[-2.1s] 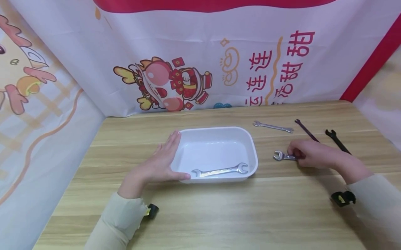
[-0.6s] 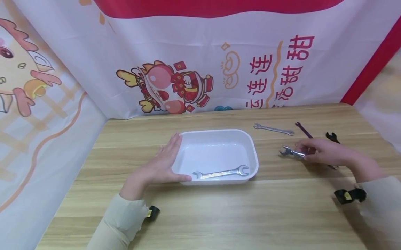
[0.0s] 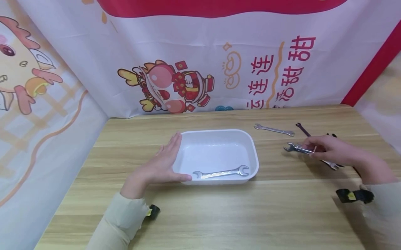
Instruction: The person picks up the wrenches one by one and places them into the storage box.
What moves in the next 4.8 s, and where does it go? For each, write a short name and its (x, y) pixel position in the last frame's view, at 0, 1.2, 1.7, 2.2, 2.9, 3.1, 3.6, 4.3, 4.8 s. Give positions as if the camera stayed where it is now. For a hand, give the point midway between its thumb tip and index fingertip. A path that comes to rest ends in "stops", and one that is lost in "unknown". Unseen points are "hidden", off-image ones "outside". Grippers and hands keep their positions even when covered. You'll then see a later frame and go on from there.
medium silver open-end wrench: (310, 152) (312, 149) (308, 147) (302, 145) (289, 145) (285, 145) (274, 146) (254, 146) (240, 147)
right hand: (301, 153) (303, 150) (300, 148) (294, 147) (279, 145) (275, 146) (265, 147) (246, 146) (232, 148)

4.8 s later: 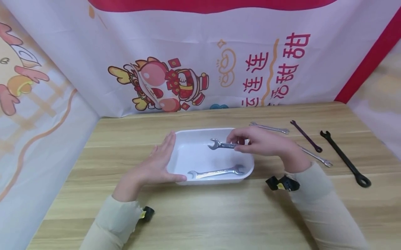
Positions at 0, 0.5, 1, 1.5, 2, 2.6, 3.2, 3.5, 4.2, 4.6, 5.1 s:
medium silver open-end wrench: (236, 147) (223, 152) (217, 157) (216, 161) (216, 161) (217, 162) stops
right hand: (227, 147) (214, 154) (208, 158) (206, 163) (207, 164) (208, 165) stops

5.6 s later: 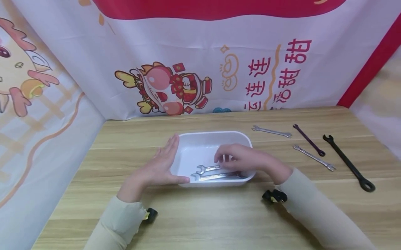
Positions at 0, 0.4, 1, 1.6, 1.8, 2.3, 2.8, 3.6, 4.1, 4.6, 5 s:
right hand: (214, 164) (224, 163) (246, 152) (262, 143) (267, 142) (283, 138) (290, 140) (297, 146) (298, 151) (298, 153) (297, 156)

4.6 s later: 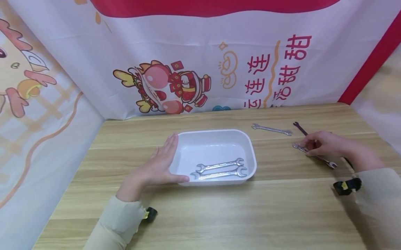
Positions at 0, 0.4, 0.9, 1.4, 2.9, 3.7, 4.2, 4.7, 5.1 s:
small silver open-end wrench: (315, 155) (313, 156) (313, 158) (313, 158) (315, 155) (315, 148) (317, 145) (314, 143) (305, 143)
right hand: (299, 151) (298, 154) (297, 157) (297, 156) (297, 152) (298, 146) (300, 143) (297, 142) (288, 142)

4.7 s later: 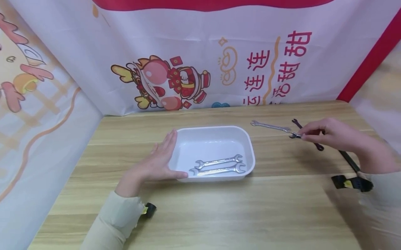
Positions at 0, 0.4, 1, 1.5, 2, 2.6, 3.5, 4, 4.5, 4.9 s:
small silver open-end wrench: (312, 140) (304, 140) (293, 139) (282, 138) (273, 138) (255, 143) (232, 149) (225, 151) stops
right hand: (295, 139) (287, 139) (276, 137) (266, 137) (257, 139) (240, 143) (217, 150) (209, 153) stops

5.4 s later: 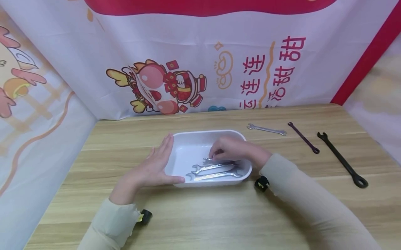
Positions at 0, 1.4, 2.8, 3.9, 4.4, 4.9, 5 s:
right hand: (208, 160) (210, 162) (210, 161) (227, 132) (242, 124) (253, 124) (254, 124)

